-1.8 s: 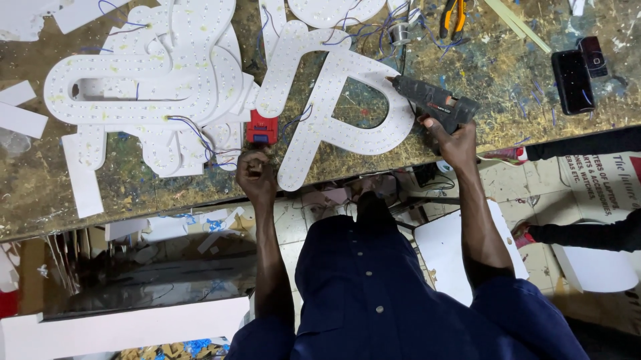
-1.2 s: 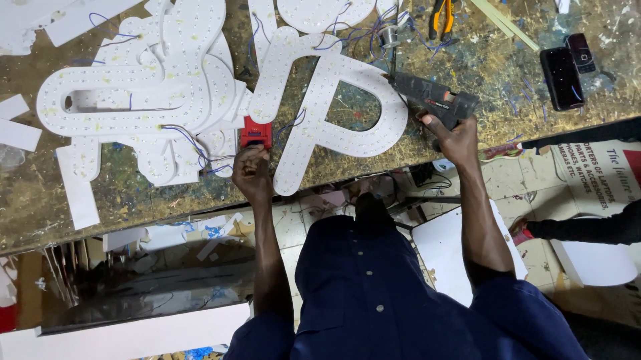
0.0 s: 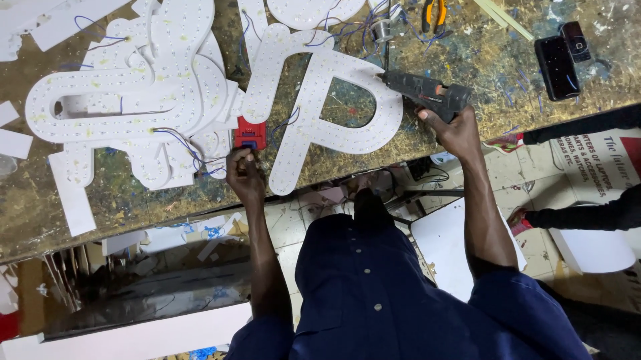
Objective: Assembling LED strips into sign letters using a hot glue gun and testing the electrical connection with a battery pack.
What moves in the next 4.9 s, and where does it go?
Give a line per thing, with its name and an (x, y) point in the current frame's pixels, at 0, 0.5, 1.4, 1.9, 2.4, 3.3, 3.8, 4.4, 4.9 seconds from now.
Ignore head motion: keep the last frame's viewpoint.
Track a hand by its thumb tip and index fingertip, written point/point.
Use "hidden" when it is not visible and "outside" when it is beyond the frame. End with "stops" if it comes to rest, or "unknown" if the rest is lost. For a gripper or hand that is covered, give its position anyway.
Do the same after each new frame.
black hot glue gun: (431, 93) (446, 83) (563, 43) (434, 93) (429, 96) (425, 95) (431, 95) (432, 102) (430, 104)
left hand: (244, 154)/(245, 151) (254, 158)/(249, 154) (350, 157)/(348, 127) (352, 155)/(346, 129) (356, 155)/(347, 129) (354, 158)/(346, 131) (351, 155)/(344, 134) (339, 164)/(345, 161) (339, 168)/(342, 162)
right hand: (422, 113)/(430, 106) (434, 107)/(450, 91) (540, 56)/(557, 42) (436, 100)/(439, 110) (427, 102)/(434, 123) (424, 104)/(436, 130) (425, 111)/(432, 128) (419, 122)/(419, 130) (423, 129)/(433, 114)

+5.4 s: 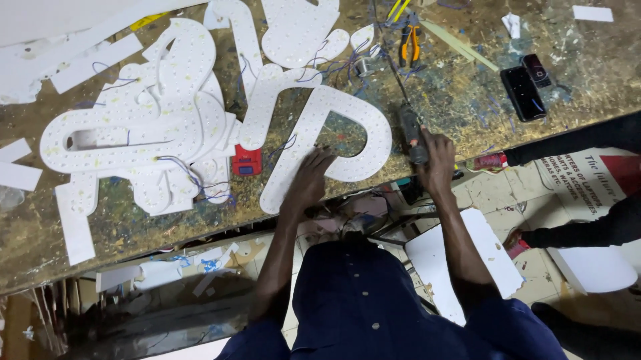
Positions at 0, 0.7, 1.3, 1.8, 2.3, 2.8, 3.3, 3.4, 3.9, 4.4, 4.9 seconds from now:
black hot glue gun: (413, 133) (438, 111) (413, 126) (434, 120) stops
white LED letter P: (320, 143) (337, 140) (335, 126) (303, 107) (294, 102) (327, 130) (341, 136) (341, 127) (345, 54) outside outside
small white leaf-shaped LED piece: (363, 38) (363, 38) (363, 38) (363, 38) (363, 38) (363, 38) (363, 38) (363, 38) (363, 38) (363, 38) (338, 32)
left hand: (321, 180)/(336, 155) (336, 180)/(351, 154) (347, 175)/(356, 146) (326, 153)/(326, 125) (310, 141)/(311, 119) (341, 160)/(347, 136) (354, 173)/(364, 146) (352, 167)/(365, 138) (352, 101)/(369, 67) (341, 70)/(347, 53) (295, 57)/(276, 36)
right hand: (414, 148)/(423, 127) (427, 132)/(456, 112) (418, 156)/(428, 119) (365, 147)/(354, 139) (336, 138)/(328, 130) (403, 137)/(404, 126) (427, 120)/(429, 111) (426, 117)/(422, 110) (402, 81)/(394, 81) outside (349, 18)/(350, 11)

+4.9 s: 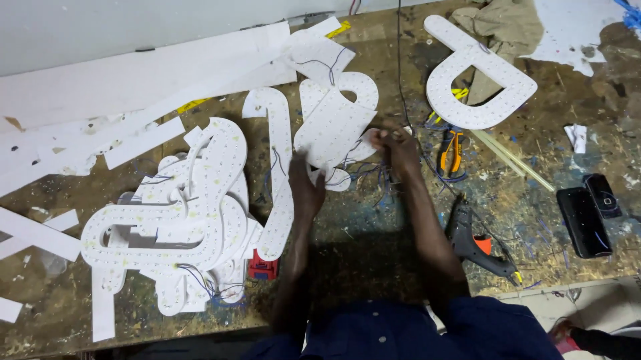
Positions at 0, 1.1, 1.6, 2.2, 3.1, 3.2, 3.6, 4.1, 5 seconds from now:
red battery pack: (263, 266) (263, 266) (263, 266) (263, 266) (295, 274) (316, 275) (333, 254) (322, 242) (322, 242)
small white leaf-shaped LED piece: (372, 139) (411, 128) (353, 237) (389, 267) stops
left hand: (323, 168)/(305, 147) (335, 193)/(331, 177) (340, 217)/(347, 204) (313, 248)/(324, 245) (296, 293)/(278, 278) (315, 296)/(303, 279) (346, 272)/(330, 241) (345, 272)/(348, 269) (328, 279)/(335, 276)
right hand: (384, 131)/(386, 121) (396, 138)/(414, 113) (350, 244)/(343, 227) (339, 268)/(336, 241) (342, 258)/(341, 249) (345, 256)/(347, 249) (348, 257)/(351, 252) (348, 267)/(350, 261) (335, 273)/(332, 270)

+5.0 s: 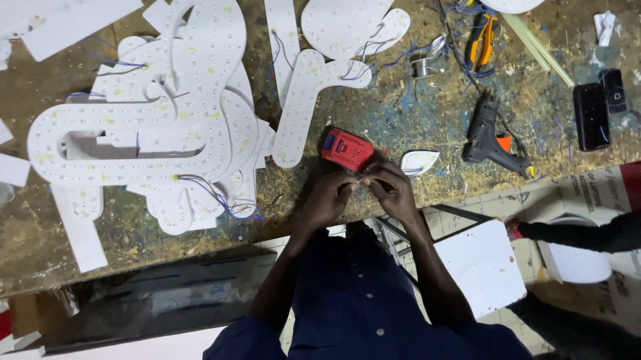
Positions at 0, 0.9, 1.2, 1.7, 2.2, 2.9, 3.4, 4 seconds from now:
left hand: (355, 187)/(362, 184) (365, 156)/(367, 155) (367, 159)/(371, 157) (368, 157)/(370, 155) (384, 165)/(384, 157) (365, 173)/(370, 172) (361, 172)/(367, 174) (367, 165)/(353, 144)
right hand: (366, 179)/(363, 176) (362, 169)/(370, 158) (376, 166)/(371, 162) (375, 172)/(380, 161) (390, 162)/(386, 158) (375, 176)/(370, 171) (372, 179)/(367, 172) (373, 157)/(369, 156)

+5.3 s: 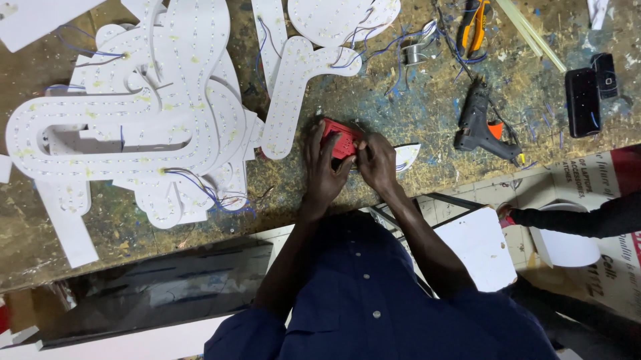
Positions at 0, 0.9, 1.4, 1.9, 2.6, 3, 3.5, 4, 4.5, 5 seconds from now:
left hand: (355, 155)/(341, 135) (344, 184)/(338, 174) (351, 182)/(349, 176) (345, 171)/(347, 168) (344, 146)/(341, 155) (342, 145)/(340, 155) (344, 148)/(337, 152) (344, 150)/(337, 157) (344, 149)/(339, 158) (339, 148)/(336, 155)
right hand: (358, 143)/(360, 148) (345, 183)/(343, 171) (351, 184)/(352, 177) (355, 179)/(352, 174) (363, 157)/(357, 149) (359, 158)/(354, 149) (351, 161)/(352, 148) (349, 160)/(351, 149) (353, 160)/(351, 150) (354, 161)/(351, 154)

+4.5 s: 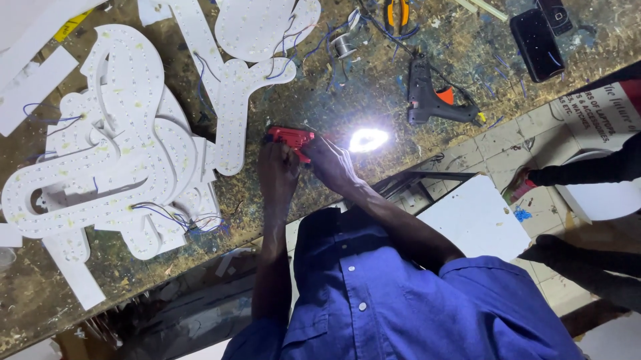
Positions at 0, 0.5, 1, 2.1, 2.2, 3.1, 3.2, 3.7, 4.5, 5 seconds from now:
small white leaf-shaped LED piece: (368, 140) (368, 140) (368, 140) (368, 140) (368, 140) (334, 124) (311, 125) (155, 157) hidden hidden
left hand: (289, 151)/(286, 160) (287, 151)/(284, 158) (286, 150)/(282, 156) (297, 154)/(296, 157) (294, 153)/(296, 156) (265, 168)/(243, 160) (264, 171)/(242, 163) (208, 216)/(207, 207) (249, 168)/(253, 162) (284, 149)/(287, 143)
right hand: (307, 159)/(302, 150) (307, 159)/(303, 154) (309, 155)/(302, 152) (303, 140)/(303, 142) (308, 138)/(308, 140) (325, 139)/(329, 111) (302, 144)/(304, 118) (134, 188)/(123, 161) (269, 93)/(269, 87) (353, 33)/(345, 12)

